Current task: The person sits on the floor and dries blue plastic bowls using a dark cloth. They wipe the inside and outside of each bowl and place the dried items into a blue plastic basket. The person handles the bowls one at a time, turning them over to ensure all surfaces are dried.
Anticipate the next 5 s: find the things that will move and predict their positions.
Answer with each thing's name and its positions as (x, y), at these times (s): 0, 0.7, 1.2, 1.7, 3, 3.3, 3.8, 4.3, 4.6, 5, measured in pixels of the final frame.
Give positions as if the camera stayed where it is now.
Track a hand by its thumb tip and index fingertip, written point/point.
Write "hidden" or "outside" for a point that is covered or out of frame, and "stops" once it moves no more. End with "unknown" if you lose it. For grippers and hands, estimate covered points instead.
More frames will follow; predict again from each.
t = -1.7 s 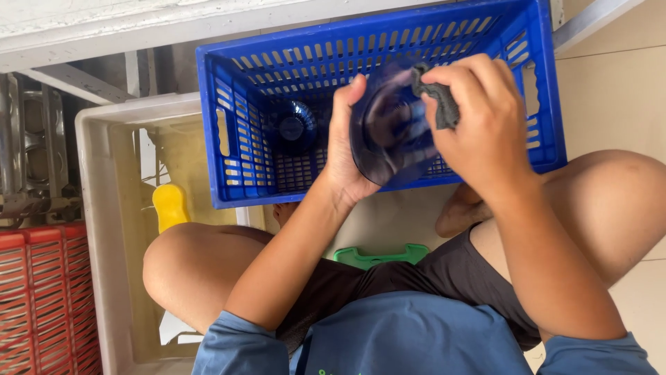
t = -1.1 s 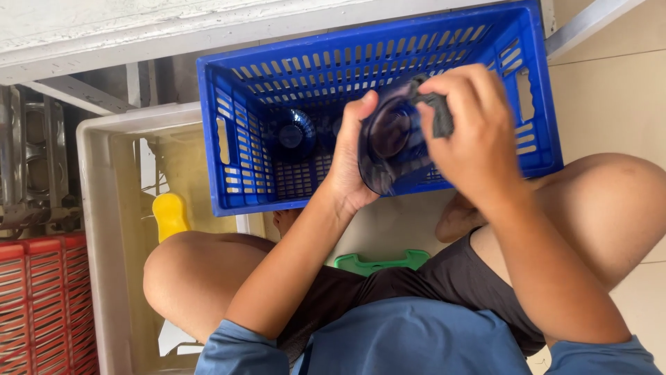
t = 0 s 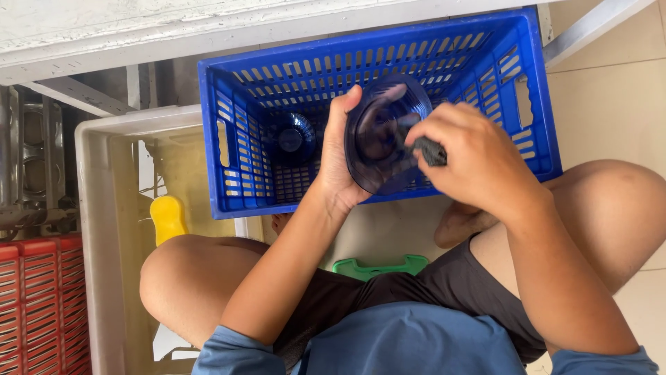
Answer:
blue translucent bowl: (389, 133) (396, 138) (392, 135) (387, 134) (381, 120) (405, 144) (401, 139) (389, 131) (406, 153) (399, 140)
dark gray cloth: (430, 150) (403, 167) (406, 168) (405, 163) (409, 166) (431, 111) (440, 102) (443, 128) (418, 133) (431, 120)
left hand: (357, 87)/(403, 92) (366, 94)/(412, 100) (363, 92)/(408, 99) (355, 93)/(399, 92) (334, 86)/(386, 80) (381, 98)/(422, 113) (369, 92)/(415, 98) (349, 87)/(404, 86) (386, 97)/(427, 116) (368, 96)/(416, 102)
right hand: (418, 153)/(411, 146) (386, 172)/(377, 164) (391, 176)/(381, 169) (394, 171)/(386, 157) (394, 173)/(385, 166) (420, 105)/(423, 94) (433, 94)/(436, 85) (433, 126)/(430, 119) (399, 131)/(403, 117) (422, 118)/(425, 107)

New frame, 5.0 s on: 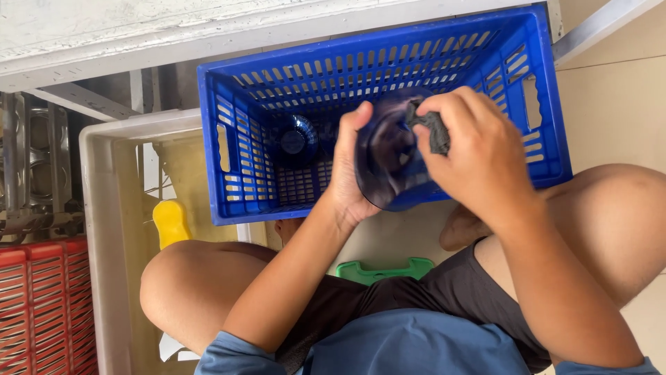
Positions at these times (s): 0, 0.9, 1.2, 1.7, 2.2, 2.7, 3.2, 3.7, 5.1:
blue translucent bowl: (399, 149) (368, 124) (394, 101) (378, 111) (379, 121) (376, 129) (387, 138) (383, 130) (362, 144)
dark gray cloth: (432, 128) (403, 174) (487, 130) (466, 124) (494, 111) (449, 135) (444, 126) (430, 132) (384, 141)
left hand: (366, 104)/(417, 109) (316, 88)/(372, 96) (324, 77)/(389, 85) (296, 86)/(391, 62) (295, 90)/(408, 66) (324, 98)/(403, 97) (359, 117)/(414, 104) (351, 97)/(413, 89) (340, 99)/(392, 100)
right hand: (422, 126)/(426, 116) (380, 186)/(377, 158) (458, 108)/(459, 94) (437, 103)/(444, 94) (465, 80)/(479, 84) (458, 120)/(440, 82) (428, 109)/(422, 85) (418, 119)/(415, 80) (374, 127)/(363, 91)

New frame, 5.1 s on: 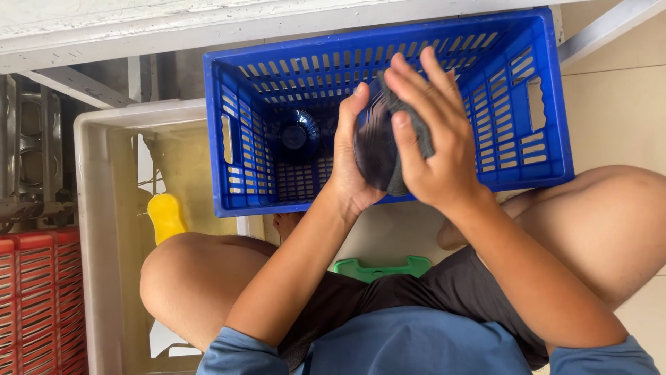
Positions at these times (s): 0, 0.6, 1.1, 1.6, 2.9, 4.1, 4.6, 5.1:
blue translucent bowl: (383, 133) (365, 104) (412, 87) (367, 91) (347, 128) (347, 129) (351, 136) (351, 136)
dark gray cloth: (408, 130) (400, 145) (433, 133) (419, 133) (386, 150) (399, 130) (380, 113) (410, 78)
left hand: (363, 86)/(416, 90) (314, 70)/(368, 86) (353, 105)/(363, 99) (317, 95)/(324, 86) (328, 139)/(322, 142) (333, 140)/(318, 138) (360, 65)/(366, 96) (399, 72)/(405, 95)
right hand: (399, 115)/(389, 78) (392, 137)/(396, 102) (450, 86)/(454, 82) (410, 91)/(413, 108) (364, 132)/(374, 128) (382, 116)/(391, 106) (356, 120)/(364, 77) (391, 127)/outside

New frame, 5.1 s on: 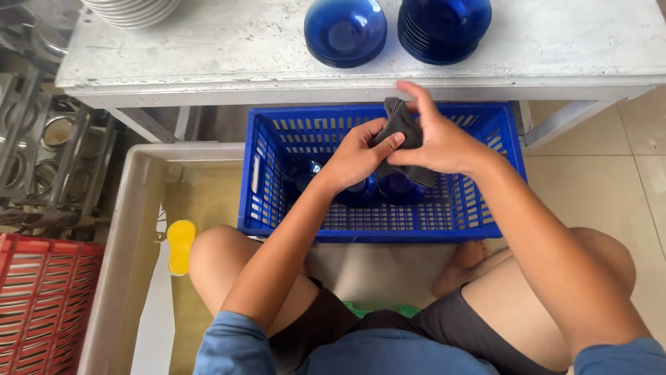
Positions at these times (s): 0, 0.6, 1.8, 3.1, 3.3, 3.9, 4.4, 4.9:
dark gray cloth: (403, 135) (410, 144) (396, 159) (419, 140) (426, 134) (425, 173) (446, 144) (396, 125)
blue translucent bowl: (346, 27) (346, 27) (357, 9) (410, 77) (423, 94) (403, 121) (392, 123) (392, 145)
left hand: (396, 131)/(399, 147) (403, 135)/(407, 131) (370, 72)/(363, 41) (394, 121)/(403, 115) (405, 142)/(416, 138) (351, 96)/(397, 106) (348, 94)/(403, 93) (374, 112)/(406, 126)
right hand: (387, 164)/(398, 84) (405, 151)/(399, 136) (395, 153)/(383, 145) (459, 75)/(416, 83) (447, 101)/(421, 103) (413, 122)/(413, 137) (458, 117)/(447, 124) (390, 151)/(389, 120)

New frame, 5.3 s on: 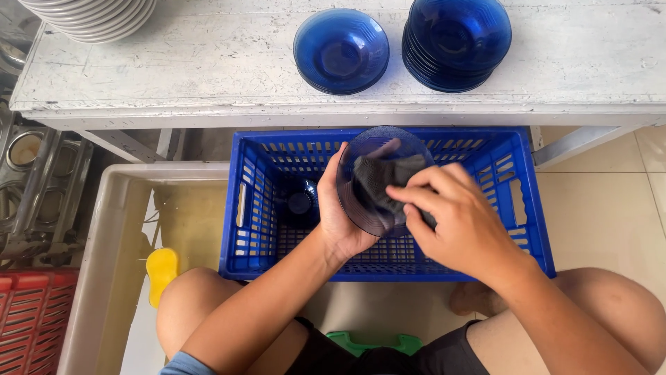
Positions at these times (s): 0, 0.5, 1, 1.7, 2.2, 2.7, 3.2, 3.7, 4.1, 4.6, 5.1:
dark gray cloth: (387, 182) (365, 201) (372, 192) (382, 198) (387, 187) (387, 183) (391, 169) (409, 165) (406, 176) (384, 192) (386, 200)
blue translucent bowl: (385, 181) (388, 180) (399, 185) (397, 184) (408, 191) (408, 192) (405, 203) (400, 204) (390, 185) (381, 178) (378, 174)
left hand: (342, 143)/(397, 140) (345, 142)/(400, 145) (356, 145)/(410, 150) (345, 142)/(409, 150) (369, 151)/(424, 159) (375, 152)/(425, 168) (369, 159)/(420, 179) (377, 158)/(422, 172) (356, 141)/(405, 157) (344, 138)/(395, 141) (342, 140)/(390, 144)
right hand: (409, 206)/(395, 194) (376, 222)/(368, 211) (371, 215)/(364, 201) (387, 216)/(377, 208) (386, 216)/(380, 194) (387, 213)/(385, 184) (389, 199)/(395, 160) (402, 189)/(410, 159) (410, 194)/(408, 175) (409, 237)/(385, 191) (404, 231)/(378, 210)

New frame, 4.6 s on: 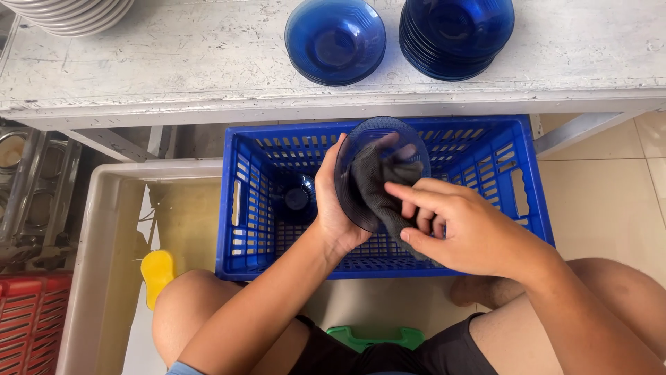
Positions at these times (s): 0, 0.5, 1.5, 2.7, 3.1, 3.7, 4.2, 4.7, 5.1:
dark gray cloth: (385, 187) (387, 196) (448, 174) (434, 196) (454, 182) (444, 203) (462, 180) (468, 192) (441, 216)
blue translucent bowl: (382, 173) (378, 168) (410, 158) (412, 197) (417, 174) (413, 200) (419, 169) (426, 178) (420, 220)
left hand: (342, 132)/(395, 133) (340, 133)/(390, 136) (352, 141)/(378, 142) (410, 161)/(403, 179) (368, 140)/(374, 172) (401, 164)/(391, 186) (366, 136)/(373, 161) (378, 146)/(370, 173) (416, 178)/(405, 201)
right hand: (412, 234)/(386, 186) (407, 228)/(379, 207) (467, 161)/(444, 158) (429, 187)/(417, 184) (454, 169)/(436, 169) (439, 198)/(430, 195) (465, 163)/(452, 169) (466, 177)/(452, 178) (438, 207)/(427, 218)

